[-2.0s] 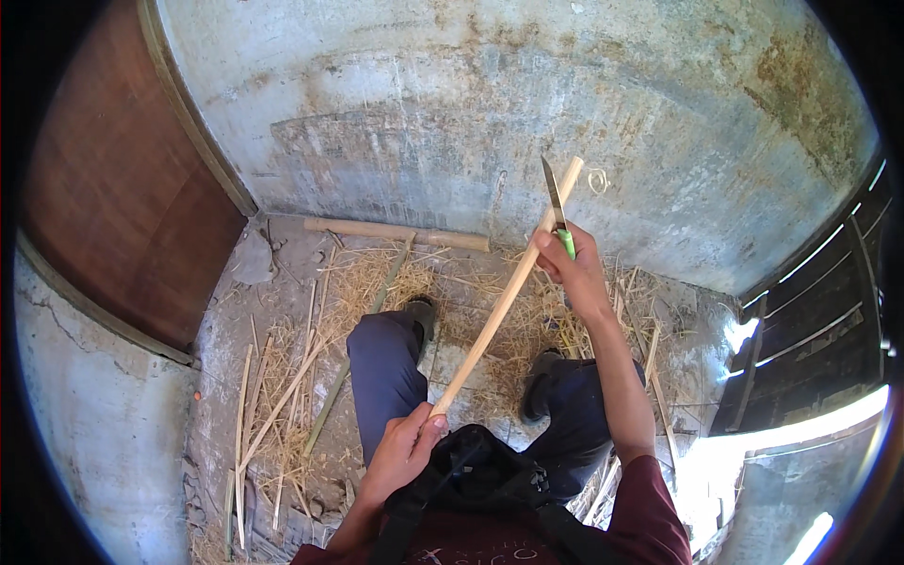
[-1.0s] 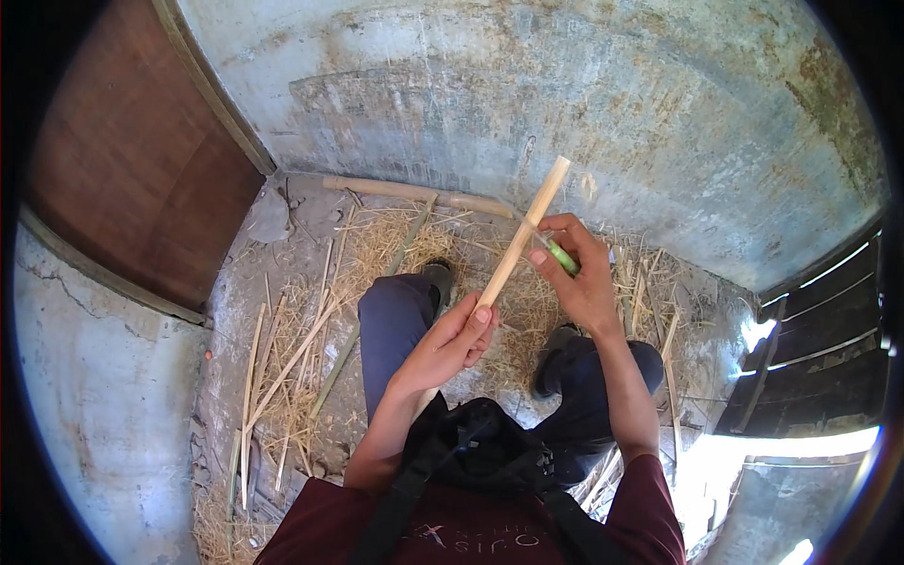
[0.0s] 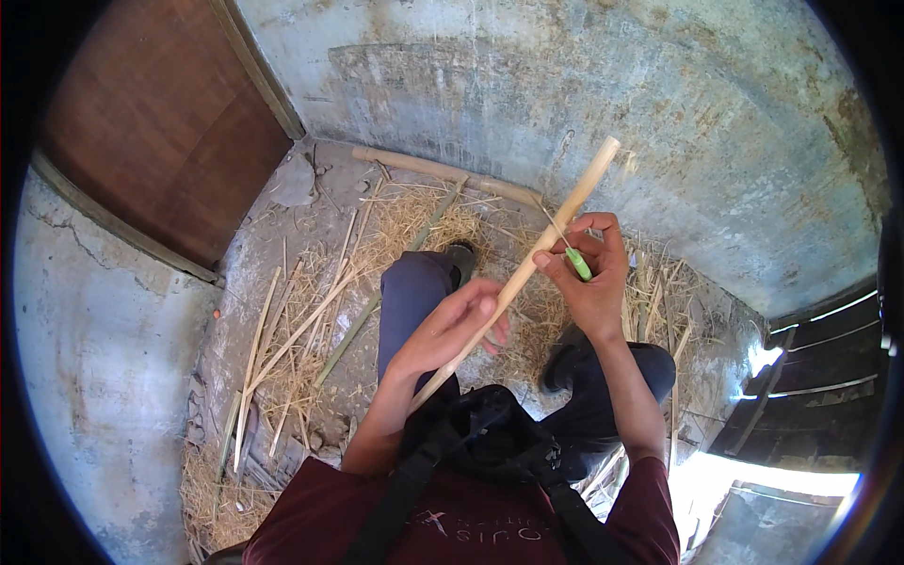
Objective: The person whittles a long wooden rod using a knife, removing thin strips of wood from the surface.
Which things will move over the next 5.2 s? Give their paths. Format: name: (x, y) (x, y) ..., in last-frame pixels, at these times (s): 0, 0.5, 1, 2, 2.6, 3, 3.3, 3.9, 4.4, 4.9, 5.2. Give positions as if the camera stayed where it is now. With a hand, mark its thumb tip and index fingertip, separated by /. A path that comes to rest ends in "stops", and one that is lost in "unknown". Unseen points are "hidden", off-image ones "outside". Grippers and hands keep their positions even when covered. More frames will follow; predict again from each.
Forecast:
long pale wooden rod: (523, 273) (527, 264) (526, 246) (518, 239) (522, 230) (527, 229) (530, 231) (535, 235) (539, 236) stops
knife with green handle: (565, 243) (569, 240) (497, 293) (491, 294) (510, 279) (499, 288) (501, 291) (517, 277) (516, 278) (517, 276) (526, 260)
left hand: (494, 304)/(510, 304) (476, 341)/(488, 352) (488, 316)/(496, 324) (481, 302)/(486, 318) (482, 301)/(486, 311) (481, 296)/(482, 311) (479, 297)/(479, 302) (492, 308)/(486, 313) (494, 312)/(486, 318) (494, 312)/(487, 320) (489, 317)/(481, 325)
right hand: (539, 256)/(574, 228) (560, 249)/(586, 224) (504, 311)/(521, 300) (497, 317)/(516, 305) (505, 300)/(529, 284) (498, 306)/(533, 301) (494, 311)/(534, 305) (507, 296)/(552, 299) (509, 292)/(553, 297) (511, 289)/(551, 295) (523, 272)/(558, 278)

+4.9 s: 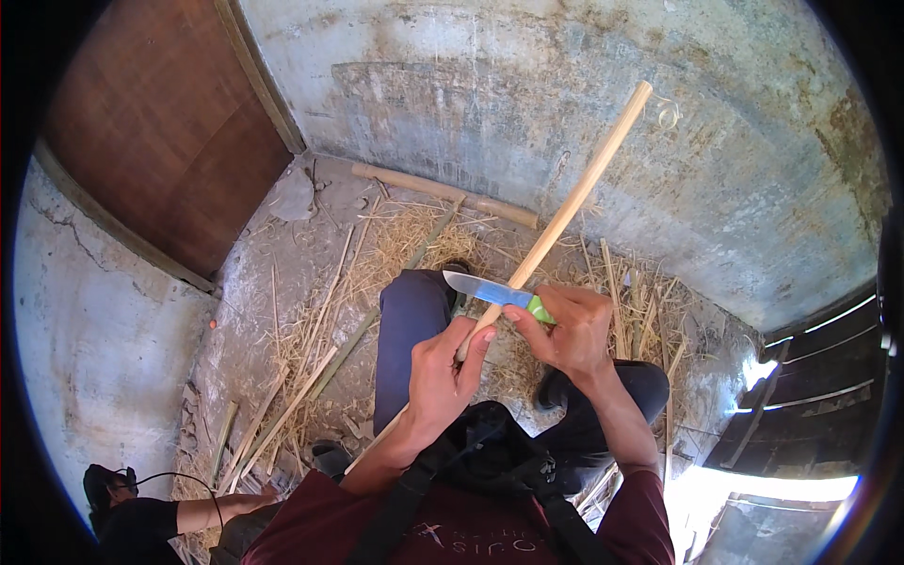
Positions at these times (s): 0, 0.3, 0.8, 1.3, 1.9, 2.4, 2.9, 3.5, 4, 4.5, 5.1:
long pale wooden rod: (534, 257) (535, 252) (509, 269) (495, 270) (475, 263) (479, 276) (491, 277) (421, 276) (470, 272) (493, 282) (499, 296)
knife with green handle: (511, 295) (520, 280) (564, 221) (539, 199) (554, 155) (537, 179) (553, 172) (625, 186) (591, 186) (574, 189) (633, 176)
left hand: (489, 329)/(482, 337) (484, 334)/(477, 342) (463, 347)/(457, 357) (449, 354)/(443, 365) (434, 356)/(431, 366) (444, 362)/(439, 372) (450, 364)/(448, 371) (395, 363)/(396, 376) (426, 363)/(427, 383) (446, 370)/(444, 384) (445, 374)/(443, 388)
right hand: (506, 308)/(544, 313) (517, 291)/(551, 297) (560, 233)/(584, 256) (532, 210)/(563, 229) (543, 164)/(572, 187) (535, 183)/(558, 205) (543, 175)/(571, 195) (628, 188)/(644, 217) (577, 191)/(584, 217) (556, 208)/(561, 220) (605, 196)/(622, 201)

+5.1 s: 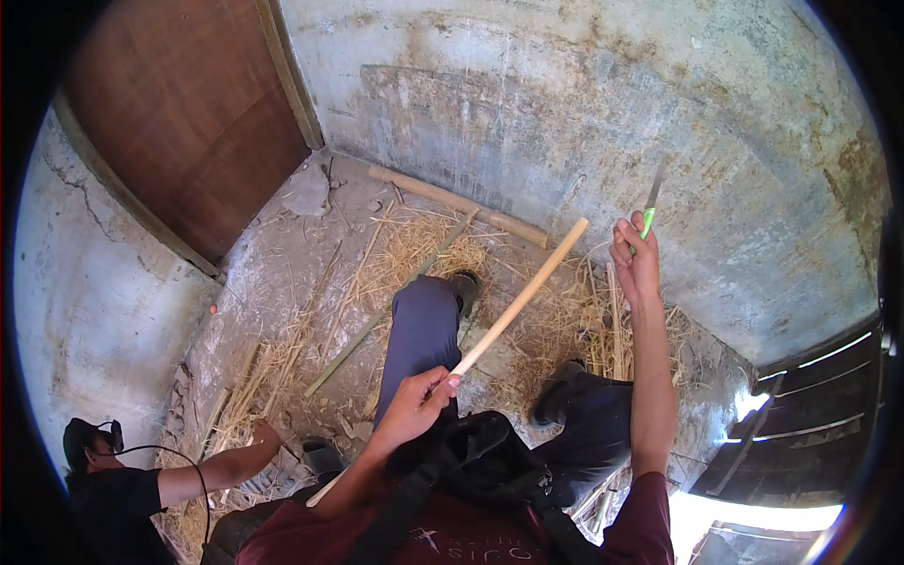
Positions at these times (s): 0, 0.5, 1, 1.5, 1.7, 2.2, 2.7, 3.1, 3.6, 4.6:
long pale wooden rod: (514, 308) (488, 294) (492, 291) (509, 280) (510, 270) (499, 255) (514, 250) (522, 249) stops
knife with green handle: (651, 205) (664, 216) (638, 211) (525, 267) (494, 297) (478, 320) (491, 314) (490, 317) (486, 323) (490, 316)
left hand: (455, 379)/(450, 393) (440, 371)/(436, 390) (444, 369)/(440, 389) (459, 358)/(456, 381) (464, 350)/(459, 373) (467, 334)/(477, 333) (480, 326)/(490, 331) (481, 321)/(488, 352) (481, 326)/(494, 339) (481, 323)/(483, 355)
right hand: (623, 221)/(638, 227) (640, 225)/(653, 235) (626, 224)/(628, 240) (531, 287)/(540, 283) (500, 316)/(512, 304) (481, 336)/(502, 324) (489, 332)/(516, 321) (488, 336)/(518, 321) (485, 340)/(514, 327) (489, 331)/(520, 324)

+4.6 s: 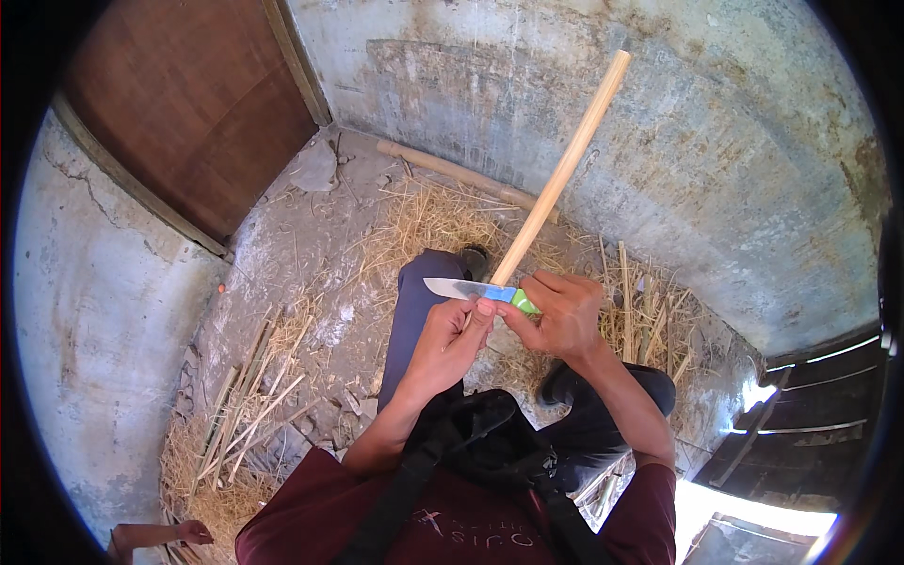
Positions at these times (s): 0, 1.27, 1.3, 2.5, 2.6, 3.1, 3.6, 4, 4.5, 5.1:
long pale wooden rod: (534, 222) (537, 218) (538, 217) (536, 241) (535, 234) (549, 261) (551, 266) (558, 271) (537, 256) (547, 265)
knife with green handle: (496, 292) (545, 243) (547, 240) (632, 183) (603, 211) (633, 192) (639, 193) (661, 189) (672, 186) (696, 191)
left hand: (486, 300)/(488, 333) (497, 310)/(484, 323) (497, 311)/(483, 324) (482, 339)/(472, 356) (482, 334)/(474, 351) (483, 347)/(465, 361) stops
right hand: (495, 307)/(527, 301) (538, 262)/(569, 265) (543, 257)/(573, 263) (631, 205)/(631, 228) (604, 219)/(617, 243) (629, 200)/(638, 223) (637, 199)/(644, 218) (657, 189)/(656, 212) (664, 193)/(651, 226) (657, 196)/(674, 223)

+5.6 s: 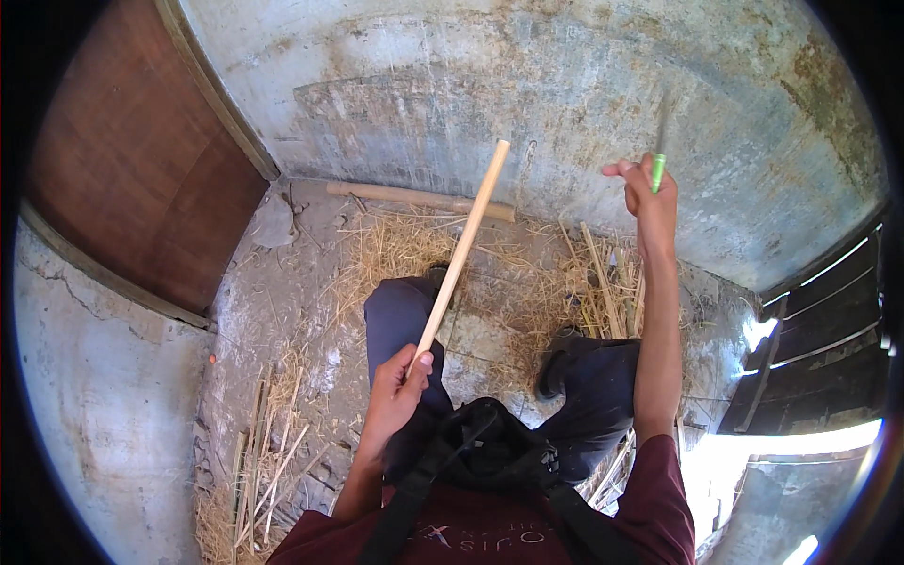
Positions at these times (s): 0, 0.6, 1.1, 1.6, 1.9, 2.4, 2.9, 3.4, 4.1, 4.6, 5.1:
long pale wooden rod: (459, 258) (452, 229) (496, 221) (507, 235) (503, 234) (489, 213) (486, 203) (490, 203) (435, 213) (472, 202) (484, 203)
knife with green handle: (661, 150) (555, 184) (484, 250) (517, 224) (520, 221) (448, 298) (459, 281) (464, 277) (672, 127) (458, 292) (456, 292)
left hand: (429, 354)/(426, 374) (427, 332)/(439, 355) (443, 318)/(468, 350) (461, 352)/(468, 350) (445, 367)/(446, 377) (443, 335)/(452, 352) (448, 333)/(445, 352) (448, 332)/(443, 351) (402, 350)/(403, 371) (434, 330)/(433, 353) (440, 338)/(438, 354)
right hand: (625, 163)/(638, 181) (548, 209)/(555, 220) (475, 281)/(482, 263) (496, 243)/(501, 246) (500, 235)/(509, 241) (456, 316)/(482, 295) (464, 301)/(502, 287) (466, 296)/(506, 279) (665, 141)/(660, 164) (469, 309)/(498, 290) (465, 312)/(496, 291)

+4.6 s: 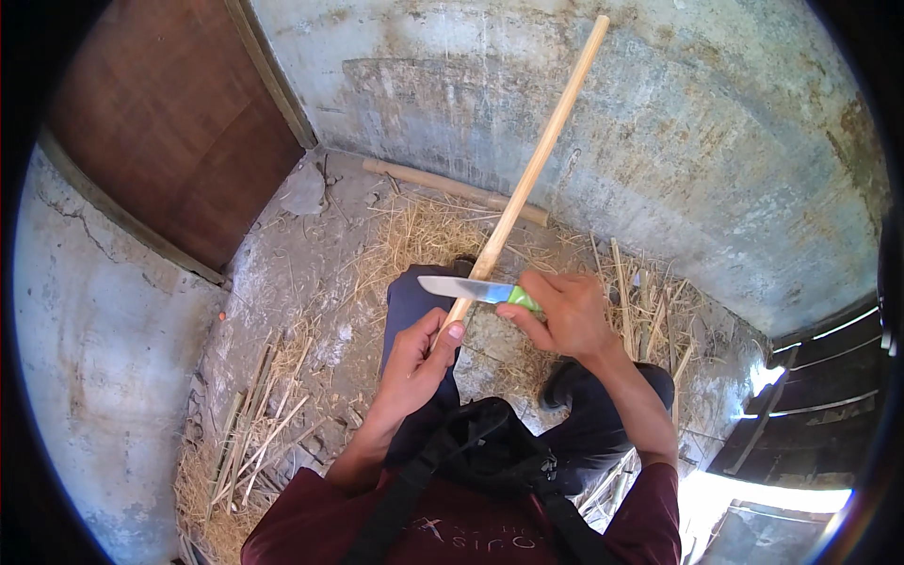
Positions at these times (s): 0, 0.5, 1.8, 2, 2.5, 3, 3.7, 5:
long pale wooden rod: (517, 202) (529, 205) (437, 182) (471, 191) (534, 214) (536, 211) (524, 200) (524, 200)
knife with green handle: (490, 291) (488, 290) (623, 199) (513, 269) (488, 290) (499, 278) (633, 189) (628, 195)
left hand: (459, 325)/(453, 347) (464, 334)/(457, 350) (397, 316)/(395, 340) (423, 320)/(420, 345) (467, 339)/(452, 353) (471, 333)/(455, 341) (454, 325)/(439, 346) (446, 326)/(442, 334)
right hand: (499, 310)/(530, 295) (494, 312)/(528, 296) (615, 214)/(626, 223) (517, 289)/(545, 277) (491, 311)/(524, 294) (498, 298)/(536, 285) (636, 208)/(638, 225) (639, 212)/(652, 226)

